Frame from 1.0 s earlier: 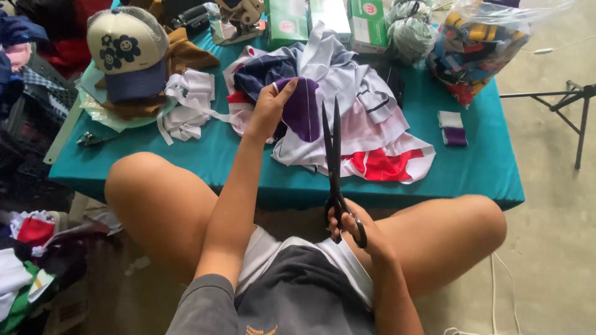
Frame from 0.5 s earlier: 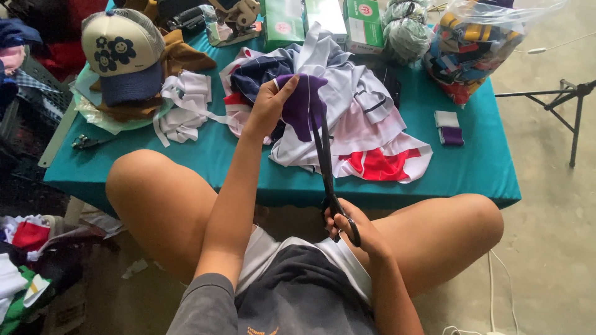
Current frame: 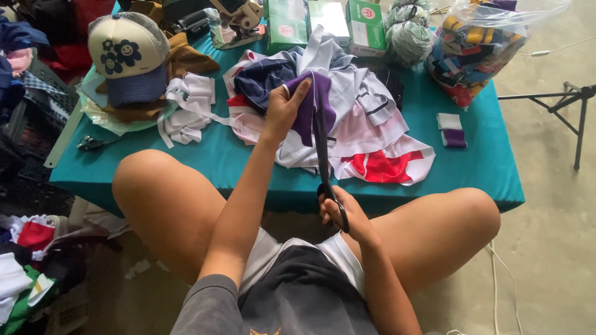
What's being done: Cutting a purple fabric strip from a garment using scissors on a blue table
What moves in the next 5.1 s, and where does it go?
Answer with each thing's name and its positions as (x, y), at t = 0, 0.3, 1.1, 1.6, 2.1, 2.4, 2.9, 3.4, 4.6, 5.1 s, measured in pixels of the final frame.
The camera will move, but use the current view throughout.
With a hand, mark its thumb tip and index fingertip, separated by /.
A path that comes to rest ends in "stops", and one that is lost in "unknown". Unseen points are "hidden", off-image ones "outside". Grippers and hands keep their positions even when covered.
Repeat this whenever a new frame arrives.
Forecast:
large black scissors: (324, 171) (316, 154) (321, 147) (315, 146) (321, 146) (318, 146) (313, 143) stops
purple fabric piece: (311, 105) (304, 100) (309, 92) (302, 90) (315, 94) (309, 96) (306, 94) stops
left hand: (309, 83)/(308, 99) (312, 83)/(311, 95) (292, 74)/(296, 96) (300, 78)/(301, 68) (326, 93)/(320, 86) (301, 72)/(306, 85) (285, 66)/(294, 68) (284, 66)/(295, 65) (283, 64)/(296, 59) (286, 78)/(289, 62)
right hand: (323, 200)/(320, 201) (314, 178)/(311, 182) (318, 179)/(313, 178) (312, 183)/(309, 180) (315, 180)/(311, 178) (314, 180)/(310, 178) (311, 177)/(306, 177) (309, 177)/(308, 179) (309, 183)/(307, 180) (308, 178)/(309, 180)

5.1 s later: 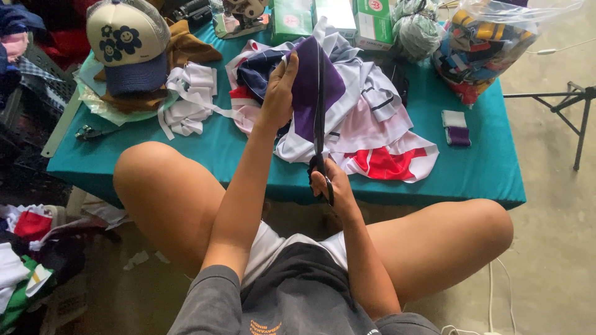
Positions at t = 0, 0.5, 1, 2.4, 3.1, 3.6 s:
purple fabric piece: (310, 86) (310, 86) (311, 86) (302, 91) (307, 90) (298, 96)
left hand: (292, 70)/(295, 54) (293, 75)/(293, 53) (293, 61)/(296, 54) (300, 65)/(305, 73) (320, 98)/(320, 80) (296, 65)/(290, 91)

